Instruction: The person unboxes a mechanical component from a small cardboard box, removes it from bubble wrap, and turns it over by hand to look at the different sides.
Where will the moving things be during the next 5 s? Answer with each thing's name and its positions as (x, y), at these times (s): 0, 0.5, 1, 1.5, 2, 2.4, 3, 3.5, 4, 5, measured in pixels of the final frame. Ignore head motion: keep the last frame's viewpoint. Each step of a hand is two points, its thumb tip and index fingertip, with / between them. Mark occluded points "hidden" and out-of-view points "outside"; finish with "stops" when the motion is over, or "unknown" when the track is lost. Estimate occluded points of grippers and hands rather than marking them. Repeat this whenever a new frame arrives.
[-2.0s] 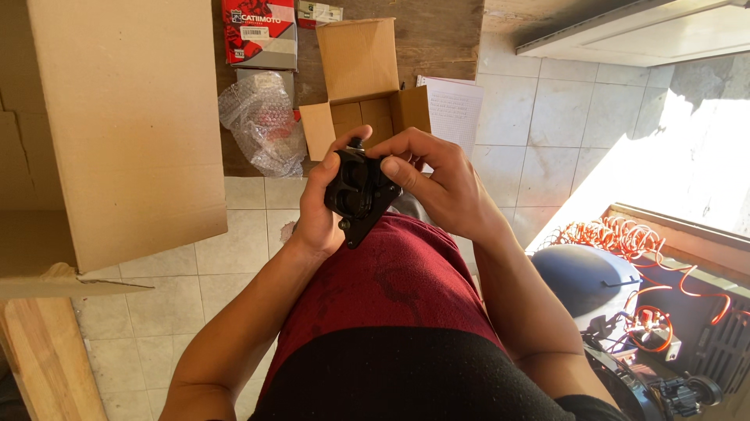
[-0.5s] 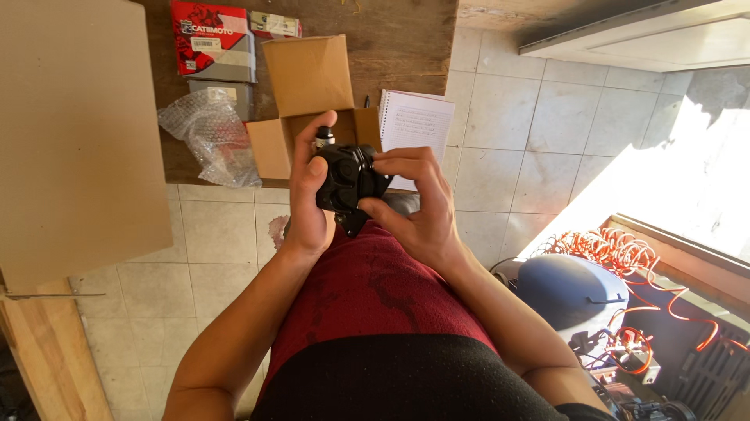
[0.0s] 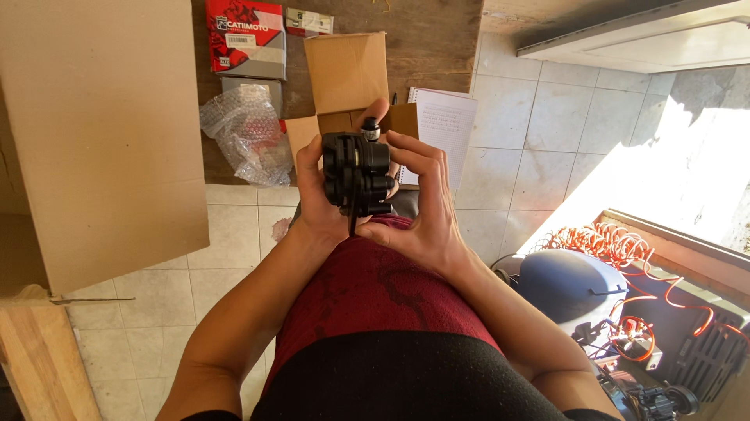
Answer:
black brake caliper: (356, 173) (366, 160) (365, 161) (374, 159) (399, 167) (388, 173) (380, 166) (382, 165) (373, 148) (380, 126)
left hand: (314, 122)/(387, 117) (330, 132)/(373, 94) (353, 168)/(337, 95) (336, 162)/(340, 91) (385, 206)/(364, 127) (380, 200)/(358, 150) (370, 190)/(342, 170) (350, 174)/(344, 180) (327, 138)/(365, 177) (340, 137)/(353, 165)
right hand: (352, 234)/(389, 148) (390, 189)/(404, 137) (389, 181)/(393, 134) (409, 157)/(398, 127) (420, 138)/(392, 142) (418, 131)/(374, 139) (437, 142)/(365, 176) (438, 148)/(383, 196) (409, 159)/(405, 168) (433, 151)/(418, 137)

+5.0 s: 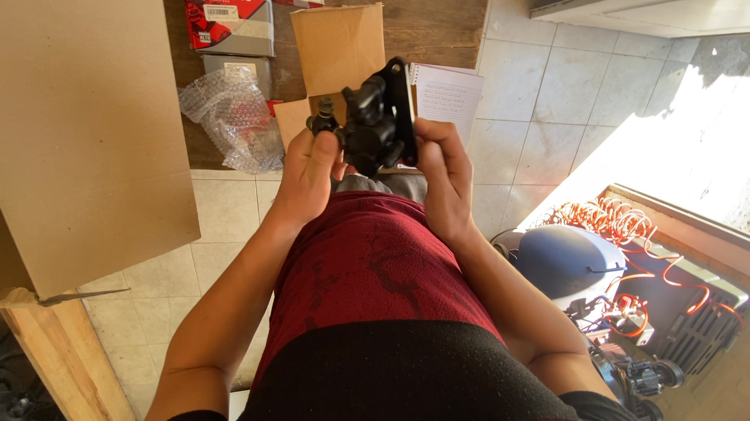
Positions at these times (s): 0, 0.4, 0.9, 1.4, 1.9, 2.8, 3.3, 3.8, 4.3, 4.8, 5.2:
black brake caliper: (373, 122) (379, 137) (385, 140) (386, 144) (392, 146) (392, 148) (392, 157) (399, 152) (393, 145) stops
left hand: (329, 135)/(345, 163) (366, 158)/(347, 174) (366, 145)/(374, 120) (385, 148)/(374, 139) (377, 146)/(374, 138) (378, 156)/(377, 142) (373, 171)/(375, 153) (383, 170)/(375, 156) (389, 162)/(382, 175) (398, 170)/(384, 183) (407, 188)/(399, 182)
right hand: (431, 150)/(415, 133) (380, 150)/(396, 134) (373, 159)/(396, 129) (365, 178)/(401, 134) (367, 177)/(406, 137) (366, 182)/(413, 138) (370, 194)/(412, 144) (378, 187)/(423, 144) (379, 182)/(422, 145) (384, 182)/(425, 144) (390, 182)/(425, 141)

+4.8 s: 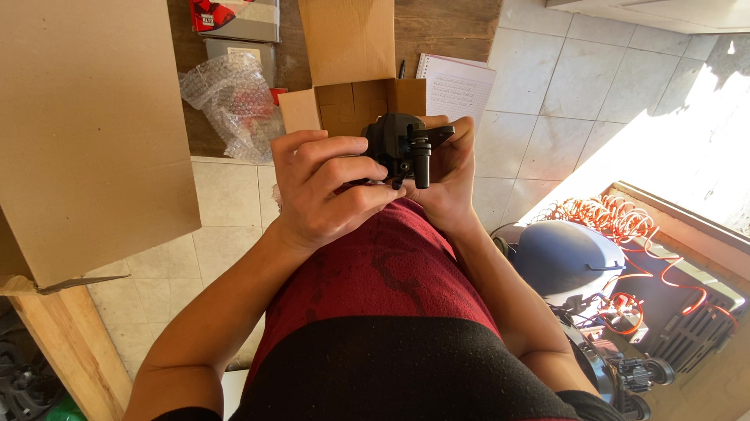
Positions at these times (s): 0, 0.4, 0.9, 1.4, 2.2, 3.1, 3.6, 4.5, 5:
black brake caliper: (401, 147) (401, 147) (395, 150) (394, 140) (395, 135) (391, 155) (385, 160) (385, 162) (400, 148)
left hand: (406, 177)/(391, 189) (415, 196)/(406, 188) (415, 197)/(410, 189) (411, 176)/(401, 156) (388, 159)/(383, 148) (373, 178)/(369, 169) (366, 184)/(363, 173) (366, 193)/(358, 174) (382, 167)/(373, 155)
right hand: (390, 186)/(434, 146) (397, 185)/(434, 143) (395, 190)/(410, 135) (389, 179)/(421, 132) (369, 167)/(422, 127) (370, 188)/(415, 149) (367, 192)/(409, 152) (367, 192)/(407, 149) (380, 175)/(424, 141)

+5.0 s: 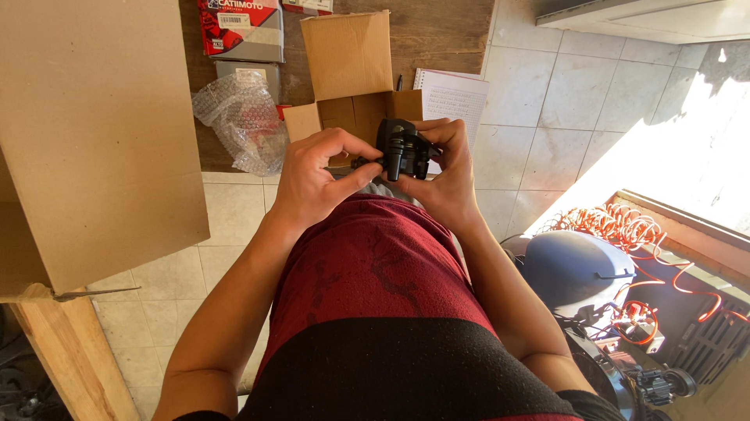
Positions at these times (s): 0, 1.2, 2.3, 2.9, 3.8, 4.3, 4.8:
black brake caliper: (401, 150) (396, 142) (356, 149) (363, 145) (351, 162) (354, 164) (358, 164)
left hand: (384, 167)/(376, 156) (402, 191)/(386, 121) (358, 178)/(338, 121) (372, 173)/(347, 107) (351, 194)/(345, 125) (355, 194)/(346, 126) (364, 189)/(344, 128)
right hand: (383, 177)/(423, 143) (399, 156)/(424, 133) (358, 177)/(388, 141) (369, 173)/(388, 128) (386, 165)/(389, 164) (388, 169)/(395, 162) (393, 166)/(399, 175)

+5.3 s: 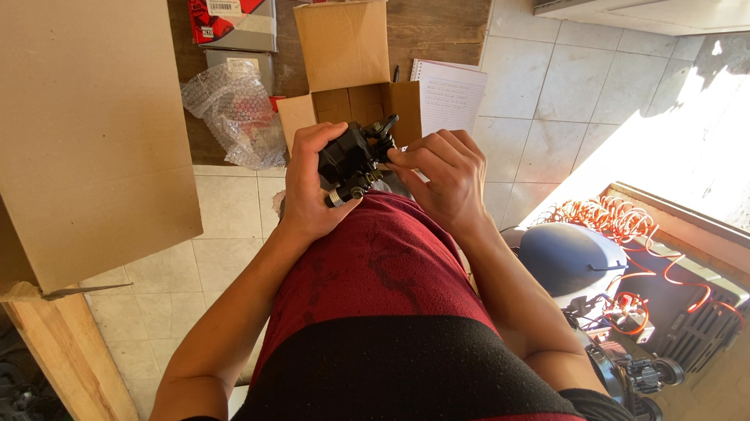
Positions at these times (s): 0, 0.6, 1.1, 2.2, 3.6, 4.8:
left hand: (365, 181)/(341, 122) (360, 186)/(348, 124) (358, 184)/(331, 121) (359, 190)/(325, 129) (360, 188)/(333, 126) (359, 184)/(344, 119)
right hand: (388, 159)/(393, 158) (392, 162)/(397, 165) (380, 174)/(394, 154) (378, 175)/(386, 162) (378, 186)/(380, 158) (399, 161)/(386, 152)

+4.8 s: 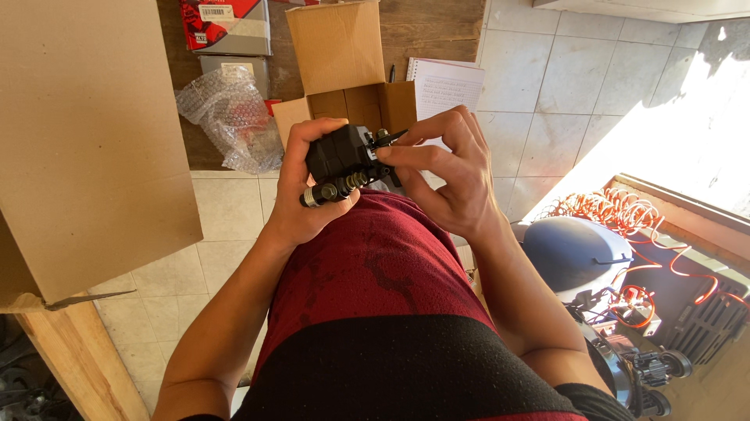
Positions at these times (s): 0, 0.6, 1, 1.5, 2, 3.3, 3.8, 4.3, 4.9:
black brake caliper: (347, 161) (349, 164) (353, 161) (352, 162) (349, 164) (354, 173) stops
left hand: (353, 187)/(336, 122) (362, 195)/(349, 130) (362, 192)/(349, 126) (364, 193)/(349, 127) (353, 192)/(345, 122) (352, 208)/(365, 138) stops
right hand: (392, 164)/(379, 155) (382, 176)/(377, 173) (378, 189)/(383, 163) (379, 182)/(384, 165) (376, 188)/(377, 167) (372, 207)/(372, 182) (368, 221)/(375, 181) (367, 208)/(369, 185) (368, 208)/(372, 186)

